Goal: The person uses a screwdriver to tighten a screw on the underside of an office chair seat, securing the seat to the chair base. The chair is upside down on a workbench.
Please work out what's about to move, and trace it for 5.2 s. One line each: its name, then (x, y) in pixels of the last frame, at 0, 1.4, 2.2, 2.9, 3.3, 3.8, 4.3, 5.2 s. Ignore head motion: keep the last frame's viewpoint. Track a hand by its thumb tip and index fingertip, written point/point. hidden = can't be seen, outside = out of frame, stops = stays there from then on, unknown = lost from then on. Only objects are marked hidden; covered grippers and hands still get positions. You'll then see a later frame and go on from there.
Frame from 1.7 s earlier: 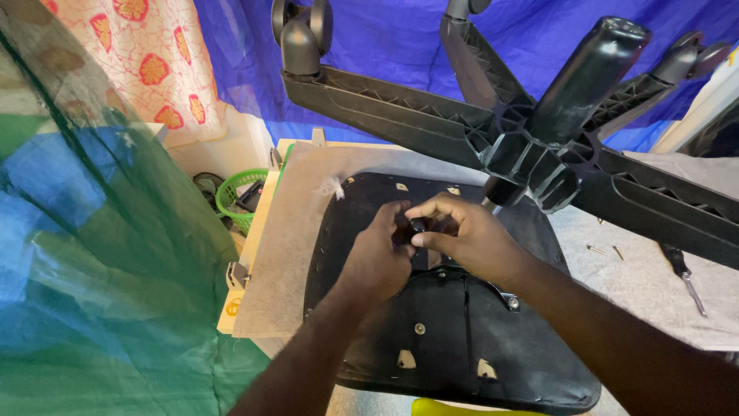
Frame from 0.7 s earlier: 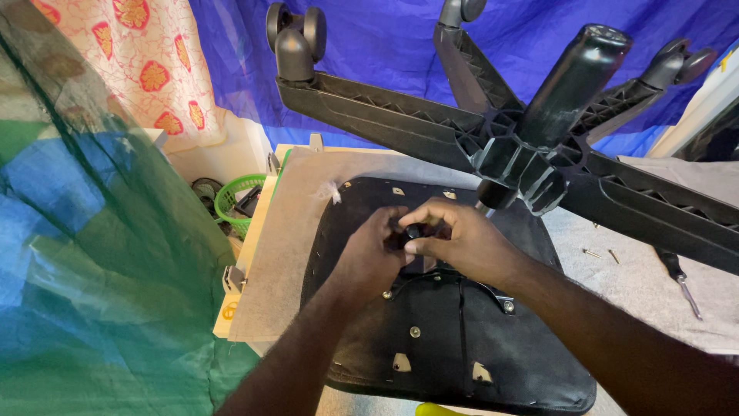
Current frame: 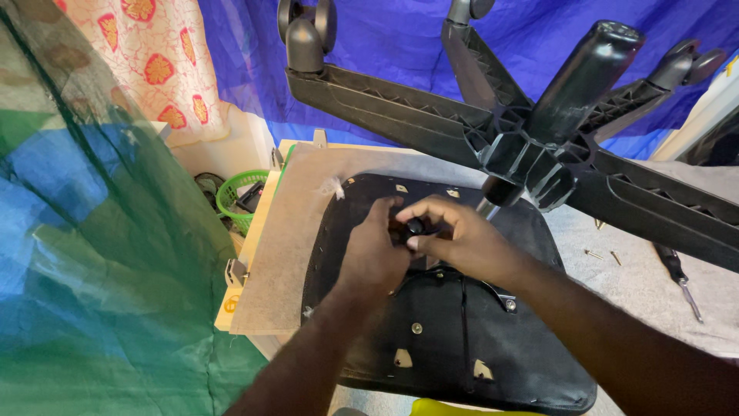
left hand: (415, 244)/(398, 200) (407, 244)/(407, 216) (418, 241)/(407, 221) (419, 244)/(402, 224) (420, 244)/(406, 218) (417, 244)/(404, 220) (422, 240)/(403, 225) (415, 237)/(407, 206)
right hand: (410, 242)/(397, 221) (408, 235)/(398, 215) (419, 230)/(407, 209) (419, 230)/(407, 213) (419, 228)/(406, 211) (415, 230)/(404, 212) (413, 229)/(407, 211) (412, 230)/(423, 220)

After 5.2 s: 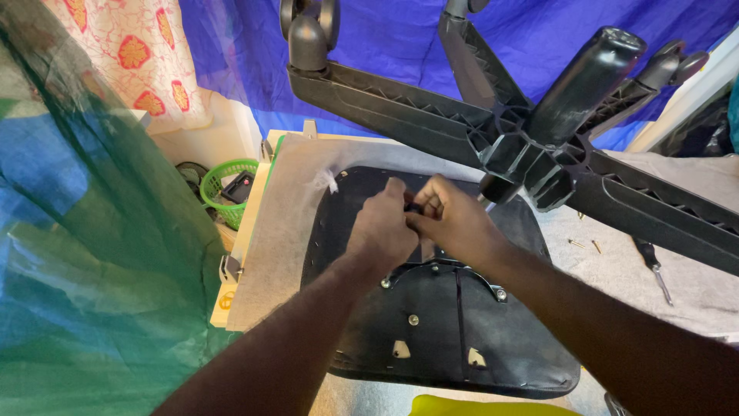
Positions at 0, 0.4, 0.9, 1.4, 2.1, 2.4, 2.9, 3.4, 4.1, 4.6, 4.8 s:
left hand: (412, 228)/(404, 198) (417, 231)/(393, 192) (421, 225)/(404, 193) (425, 230)/(412, 197) (426, 228)/(416, 196) (426, 226)/(416, 196) (422, 231)/(416, 203) (416, 228)/(408, 202) (422, 227)/(411, 199) (423, 227)/(415, 202) (428, 230)/(426, 207)
right hand: (410, 222)/(420, 211) (406, 222)/(396, 204) (411, 219)/(402, 202) (416, 223)/(410, 204) (417, 218)/(415, 200) (417, 220)/(417, 201) (413, 220)/(429, 219) (402, 217)/(428, 218) (419, 223)/(410, 205) (423, 223)/(417, 204) (421, 223)/(427, 212)

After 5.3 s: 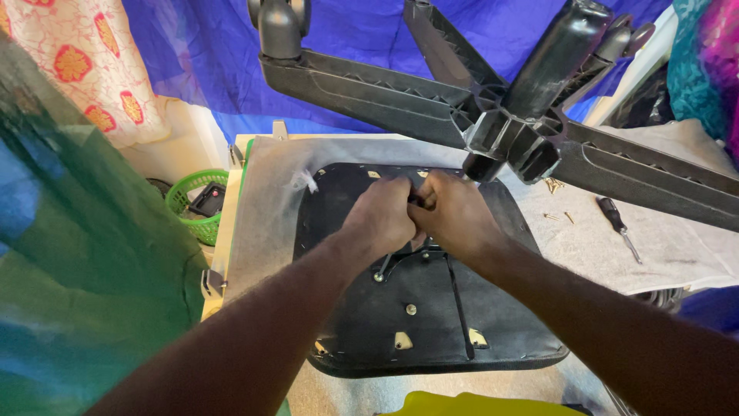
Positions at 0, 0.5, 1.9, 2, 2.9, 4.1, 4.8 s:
left hand: (417, 231)/(408, 205) (404, 217)/(406, 203) (427, 231)/(414, 197) (426, 232)/(414, 198) (425, 219)/(410, 170) (426, 234)/(403, 191) (425, 238)/(403, 193)
right hand: (407, 209)/(424, 207) (399, 206)/(421, 205) (417, 204)/(429, 199) (417, 203)/(429, 199) (414, 214)/(415, 196) (414, 213)/(421, 205) (412, 215)/(411, 199)

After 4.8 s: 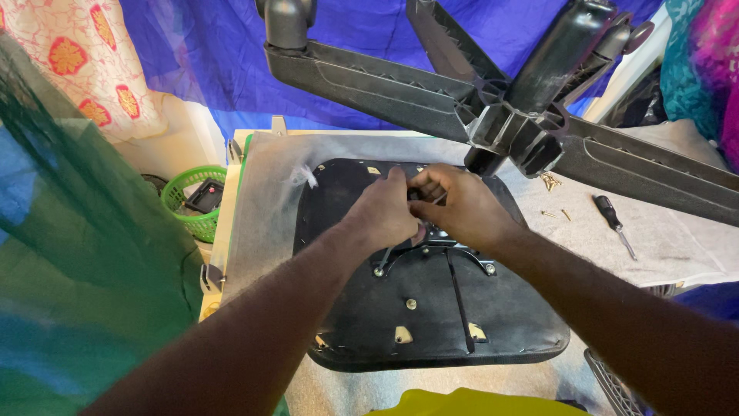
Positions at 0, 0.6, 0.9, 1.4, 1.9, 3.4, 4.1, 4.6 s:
left hand: (423, 232)/(401, 188) (417, 210)/(398, 167) (420, 222)/(403, 174) (410, 206)/(399, 164) (423, 224)/(392, 189) (421, 223)/(399, 180) (417, 227)/(399, 185) (413, 217)/(397, 166)
right hand: (410, 209)/(409, 193) (410, 214)/(398, 193) (409, 208)/(406, 191) (410, 202)/(398, 184) (409, 202)/(398, 189) (407, 204)/(424, 200) (409, 212)/(408, 200) (405, 203)/(414, 193)

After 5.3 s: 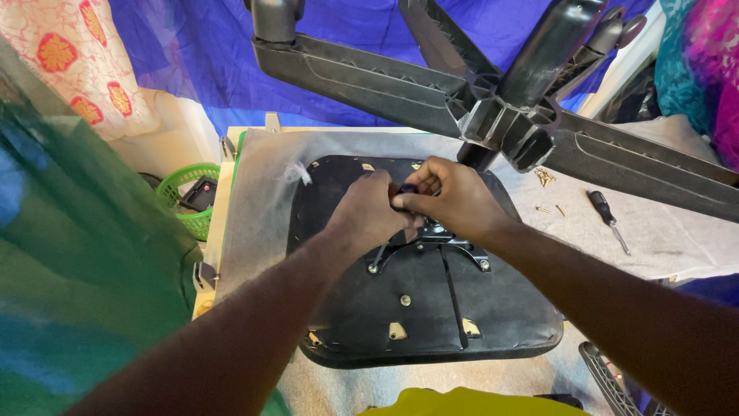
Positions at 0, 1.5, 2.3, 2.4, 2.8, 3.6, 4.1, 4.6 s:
left hand: (418, 224)/(393, 201) (403, 214)/(386, 172) (405, 211)/(388, 169) (404, 213)/(385, 165) (412, 220)/(390, 179) (411, 220)/(392, 178) (404, 208)/(386, 169) (416, 226)/(394, 193)
right hand: (400, 199)/(407, 191) (404, 207)/(385, 185) (401, 207)/(388, 186) (402, 205)/(384, 188) (397, 200)/(398, 191) (401, 204)/(395, 189) (400, 203)/(405, 188) (401, 201)/(403, 191)

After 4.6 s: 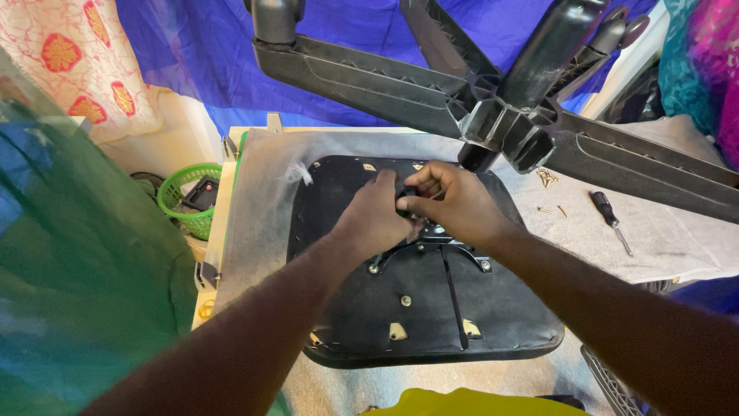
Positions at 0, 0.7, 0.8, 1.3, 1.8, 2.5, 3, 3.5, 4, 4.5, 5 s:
left hand: (419, 226)/(397, 193) (405, 205)/(393, 167) (406, 208)/(393, 168) (413, 224)/(389, 169) (415, 206)/(399, 166) (417, 218)/(393, 171) (419, 228)/(393, 181) (412, 213)/(394, 168) (424, 229)/(398, 184) (406, 212)/(390, 166) (428, 229)/(396, 174)

